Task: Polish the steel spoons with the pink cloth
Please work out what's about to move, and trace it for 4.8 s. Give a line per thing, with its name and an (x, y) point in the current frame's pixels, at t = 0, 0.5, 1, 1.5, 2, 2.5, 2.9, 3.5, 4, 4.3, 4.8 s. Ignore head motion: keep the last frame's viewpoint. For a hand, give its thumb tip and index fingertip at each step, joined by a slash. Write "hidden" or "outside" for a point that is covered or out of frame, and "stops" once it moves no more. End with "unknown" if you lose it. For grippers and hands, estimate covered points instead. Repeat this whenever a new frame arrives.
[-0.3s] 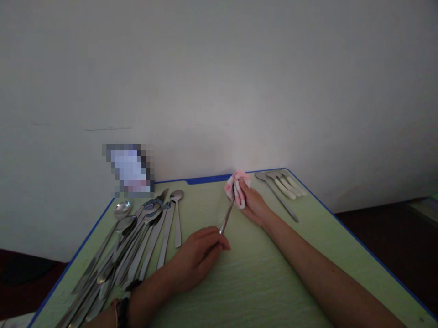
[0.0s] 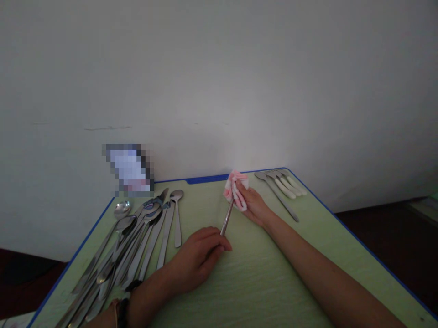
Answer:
pink and white cloth: (236, 190) (235, 192) (235, 192) (234, 192) (234, 192) (233, 196) (239, 188) (234, 200) stops
left hand: (223, 245)/(230, 252) (223, 244)/(230, 250) (223, 244)/(230, 250) (223, 245)/(230, 251) (223, 244)/(230, 251) (223, 245)/(230, 250) (221, 243)/(227, 252) (220, 236)/(217, 237) (220, 232)/(224, 247) (222, 235)/(221, 249) (223, 239)/(220, 246)
right hand: (235, 180)/(230, 187) (234, 182)/(228, 190) (233, 182)/(229, 190) (233, 182)/(229, 191) (234, 182)/(229, 191) (231, 189)/(228, 199) (241, 176)/(236, 179) (233, 191)/(227, 194) (234, 201)/(225, 202) stops

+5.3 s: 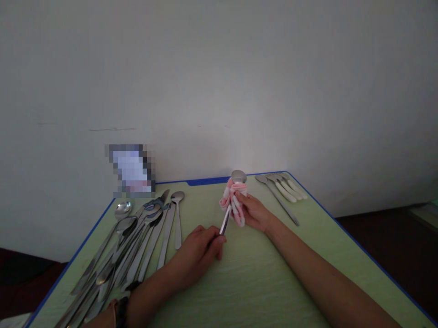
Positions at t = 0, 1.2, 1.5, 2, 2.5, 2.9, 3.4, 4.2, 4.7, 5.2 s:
left hand: (223, 237)/(222, 250) (221, 237)/(218, 248) (223, 243)/(217, 244) (221, 242)/(230, 237) (220, 244)/(218, 239) (218, 241)/(221, 239) (218, 242)/(222, 239) (219, 241)/(218, 233) (219, 234)/(218, 238) (218, 235)/(214, 242)
right hand: (234, 192)/(230, 197) (233, 187)/(226, 191) (229, 190)/(223, 196) (229, 192)/(223, 197) stops

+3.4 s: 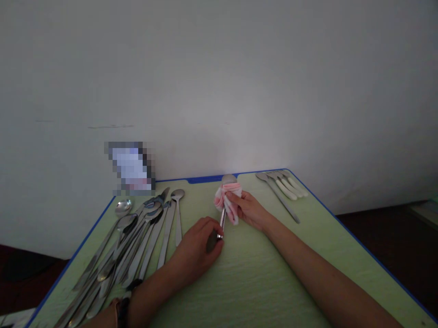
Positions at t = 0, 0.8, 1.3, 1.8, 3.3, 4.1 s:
left hand: (218, 240)/(223, 236) (219, 239)/(218, 231) (219, 231)/(218, 236) (218, 233)/(214, 240) (213, 229)/(209, 238) (217, 236)/(214, 243)

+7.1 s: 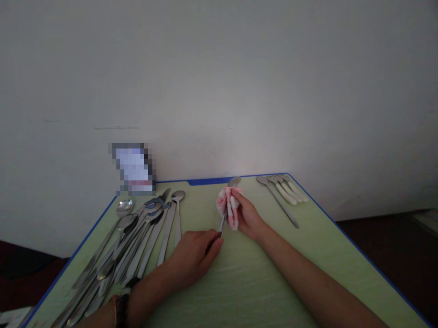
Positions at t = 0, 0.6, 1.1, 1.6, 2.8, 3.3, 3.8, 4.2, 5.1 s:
pink and white cloth: (230, 206) (231, 205) (230, 205) (229, 206) (222, 210) stops
left hand: (222, 238)/(216, 251) (220, 238)/(217, 249) (219, 238)/(216, 249) (218, 236)/(215, 248) (215, 231)/(212, 243) stops
right hand: (230, 188)/(224, 195) (229, 188)/(225, 195) (228, 188)/(224, 195) (228, 189)/(223, 196) (219, 201)/(214, 209) stops

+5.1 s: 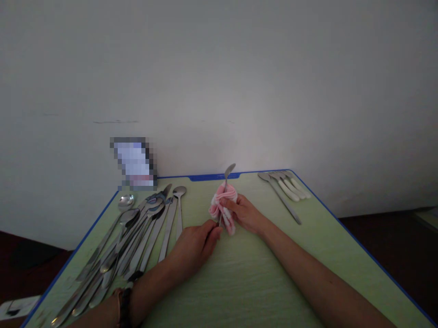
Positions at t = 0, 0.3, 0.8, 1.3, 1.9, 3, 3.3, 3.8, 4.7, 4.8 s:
right hand: (221, 199)/(215, 204) (221, 199)/(215, 204) (221, 202)/(214, 206) (214, 214)/(215, 207) (214, 215)/(214, 206) (215, 210)/(214, 211) (214, 212)/(213, 212) (215, 212)/(213, 213) (217, 207)/(217, 215) (218, 206)/(217, 216)

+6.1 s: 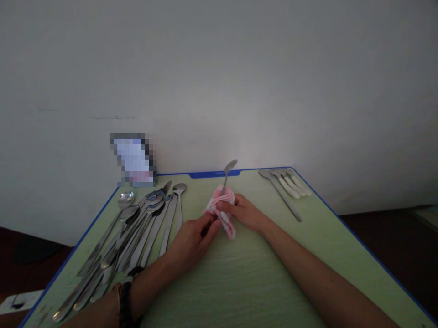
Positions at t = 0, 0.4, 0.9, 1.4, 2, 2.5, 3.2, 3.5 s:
pink and white cloth: (221, 208) (221, 208) (222, 206) (223, 205) (223, 204) (228, 199) (230, 194) (226, 198)
right hand: (217, 204)/(218, 214) (217, 204)/(219, 213) (217, 202)/(217, 211) (221, 196)/(219, 202) (222, 199)/(218, 204) (230, 184)/(225, 194) (235, 178)/(229, 184) (226, 187)/(222, 194)

